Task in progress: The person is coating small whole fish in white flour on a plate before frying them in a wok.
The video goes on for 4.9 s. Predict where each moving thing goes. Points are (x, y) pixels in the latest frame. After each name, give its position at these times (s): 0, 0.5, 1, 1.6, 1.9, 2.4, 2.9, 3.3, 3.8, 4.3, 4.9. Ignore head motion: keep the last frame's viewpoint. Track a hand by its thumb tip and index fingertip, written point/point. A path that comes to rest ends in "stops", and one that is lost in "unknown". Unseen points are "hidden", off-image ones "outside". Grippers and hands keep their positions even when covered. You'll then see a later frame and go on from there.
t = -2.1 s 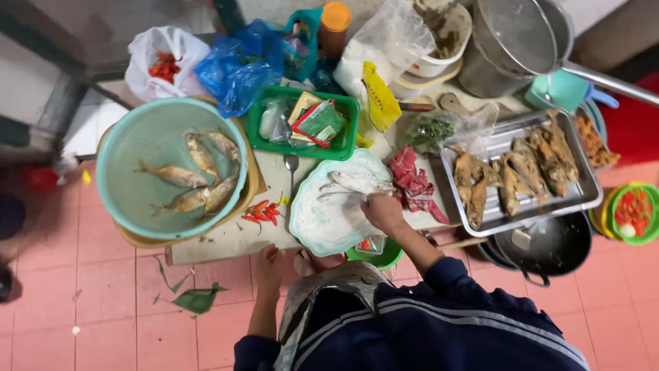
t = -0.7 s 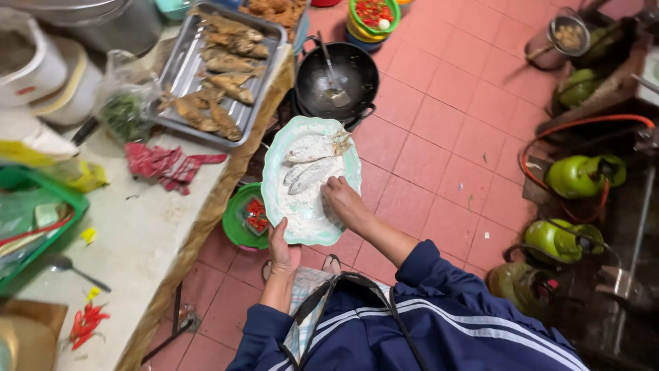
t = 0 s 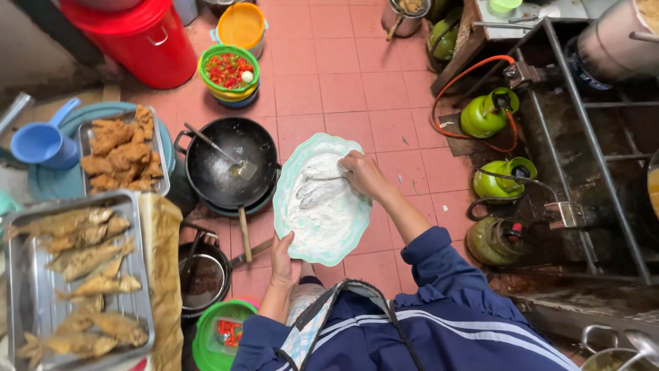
mint green oval plate of flour: (321, 199) (337, 131) (372, 53) (404, 4) outside outside outside outside outside outside outside
small flour-coated fish: (322, 195) (335, 119) (372, 25) outside outside outside outside outside outside stops
left hand: (292, 231)/(284, 214) (300, 153)/(297, 138) (337, 73)/(334, 64) (369, 19)/(365, 13) (371, 6)/outside (389, 2)/outside outside (398, 3)/(395, 6) outside outside outside
right hand: (346, 175)/(339, 168) (356, 116)/(355, 101) (391, 64)/(392, 50) (410, 10)/outside (409, 9)/outside outside outside outside outside outside outside

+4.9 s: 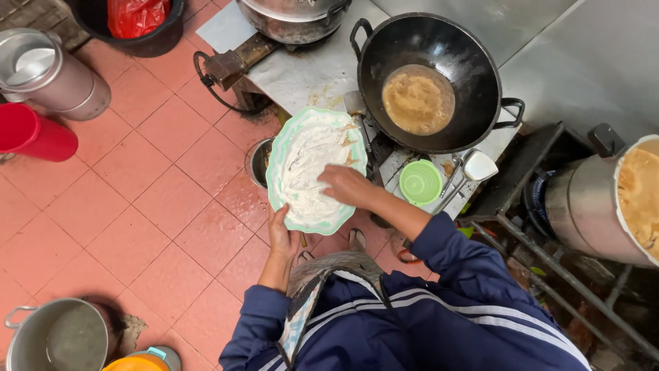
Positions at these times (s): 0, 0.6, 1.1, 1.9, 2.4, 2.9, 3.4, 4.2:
mint green oval plate of flour: (316, 171) (326, 177) (318, 173) (306, 155) (316, 150) (303, 152) (297, 171) (306, 181)
small flour-coated fish: (309, 177) (317, 185) (307, 182) (305, 152) (322, 145) (390, 98) (392, 100) (412, 103)
small flour-coated fish: hidden hidden hidden hidden hidden (307, 119) (295, 138) (307, 168)
left hand: (287, 204)/(277, 188) (294, 209)/(284, 192) (289, 207)/(277, 190) (280, 188)/(271, 176) (285, 184)/(277, 171) (280, 192)/(278, 181) (280, 214)/(273, 200) (280, 219)/(269, 204)
right hand: (325, 193)/(320, 183) (329, 200)/(317, 177) (319, 183)/(311, 172) (317, 180)/(307, 157) (328, 158)/(319, 145) (396, 105)/(395, 96) (391, 94)/(395, 91) (308, 190)/(300, 168)

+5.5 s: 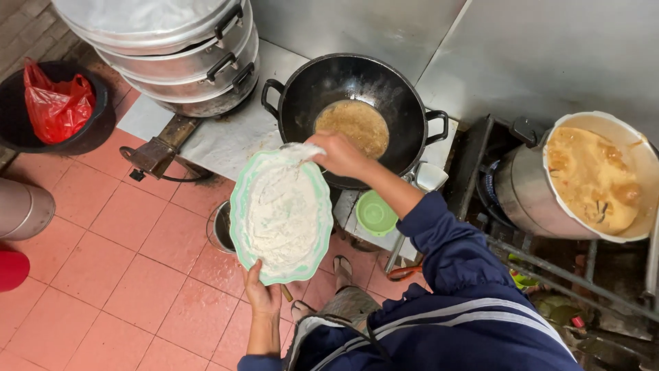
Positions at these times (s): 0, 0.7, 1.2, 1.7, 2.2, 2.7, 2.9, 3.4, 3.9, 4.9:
mint green oval plate of flour: (280, 215) (252, 218) (275, 218) (296, 234) (300, 243) (297, 242) (294, 240) (299, 235) (297, 236) (298, 227)
small flour-coated fish: (303, 153) (346, 110) (373, 129) hidden hidden hidden hidden hidden hidden hidden
small flour-coated fish: (273, 185) (241, 181) (270, 185) (296, 215) (287, 225) (285, 226) (290, 237) stops
left hand: (259, 264)/(254, 247) (242, 269)/(236, 255) (254, 270)/(245, 249) (258, 277)/(256, 260) (260, 285)/(257, 266) (259, 286)/(257, 267) (256, 281)/(254, 263) (260, 278)/(255, 260) (260, 281)/(255, 263) (261, 270)/(257, 254)
right hand: (315, 158)/(308, 149) (360, 113)/(356, 111) (325, 141)/(322, 137) (293, 233)/(285, 211) (285, 224)/(276, 222) (295, 227)/(281, 218) (304, 237)/(299, 227) (284, 238)/(284, 229) (307, 249)/(296, 221) (294, 237)/(292, 229)

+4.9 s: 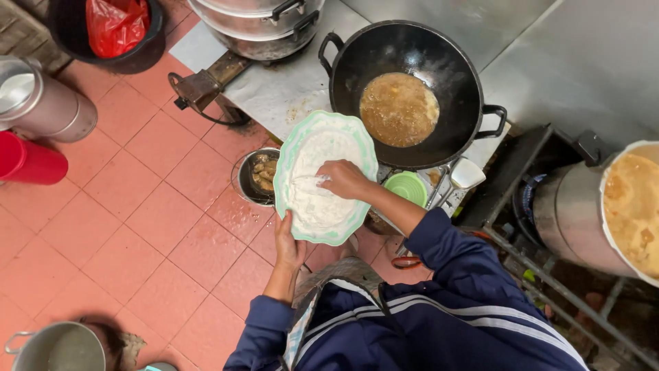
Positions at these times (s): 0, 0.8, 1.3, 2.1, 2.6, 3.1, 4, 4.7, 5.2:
mint green oval plate of flour: (324, 177) (323, 179) (321, 182) (318, 182) (307, 191) (268, 207) (288, 215) (419, 242) (460, 301)
small flour-coated fish: (315, 182) (314, 168) (317, 173) (308, 174) (306, 154) (369, 132) (406, 137) stops
left hand: (287, 211)/(283, 199) (286, 215)/(281, 201) (286, 216)/(279, 201) (284, 218)/(277, 204) (276, 233)/(273, 223) (248, 255)/(249, 242) (259, 256)/(261, 243) (372, 243)/(369, 229) (416, 278)/(418, 264)
right hand: (320, 185)/(319, 178) (327, 168)/(322, 158) (326, 171)/(319, 175) (320, 179)/(315, 164) (311, 161)/(309, 148) (374, 141)/(380, 137) (392, 149)/(392, 138) (410, 243)/(420, 227) (462, 318)/(470, 307)

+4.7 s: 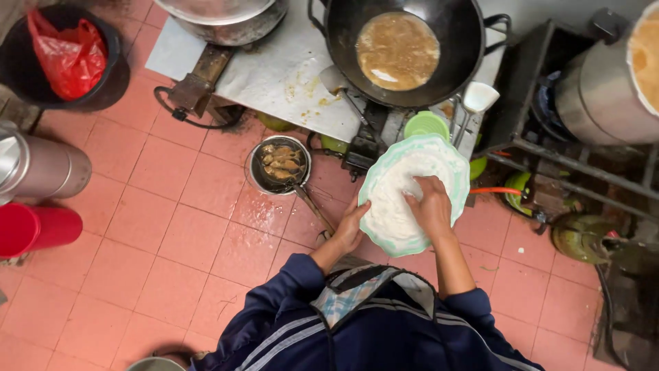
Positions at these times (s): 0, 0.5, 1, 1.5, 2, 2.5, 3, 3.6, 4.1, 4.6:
mint green oval plate of flour: (414, 195) (458, 247) (535, 307) (579, 332) outside outside outside outside outside outside
left hand: (368, 201)/(364, 188) (413, 230)/(414, 217) (496, 275)/(497, 265) (545, 293)/(545, 288) (586, 337)/(584, 335) outside outside outside outside outside
right hand: (405, 196)/(414, 180) (460, 262)/(467, 252) (543, 312)/(546, 316) (589, 318)/(589, 310) outside outside outside outside outside outside

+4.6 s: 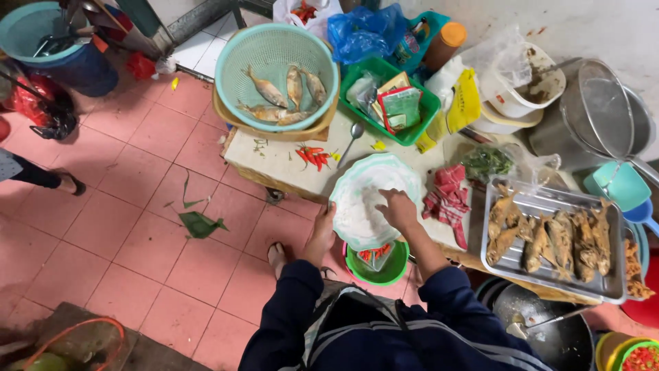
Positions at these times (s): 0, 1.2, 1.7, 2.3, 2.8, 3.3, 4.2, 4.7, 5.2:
small silver-yellow whole fish: (292, 117) (291, 149) (341, 138) (382, 195) (380, 193) (375, 192) (385, 185) (386, 190) (397, 185)
left hand: (335, 200)/(337, 199) (231, 161)/(225, 156) (228, 153)/(221, 149) stops
right hand: (379, 208)/(380, 191) (301, 151)/(304, 143) (356, 146)/(360, 132) (398, 199)/(408, 191) (367, 208)/(370, 202) (383, 196)/(381, 189) (375, 180)/(377, 184) (391, 206)/(395, 187) (384, 200)/(389, 191)

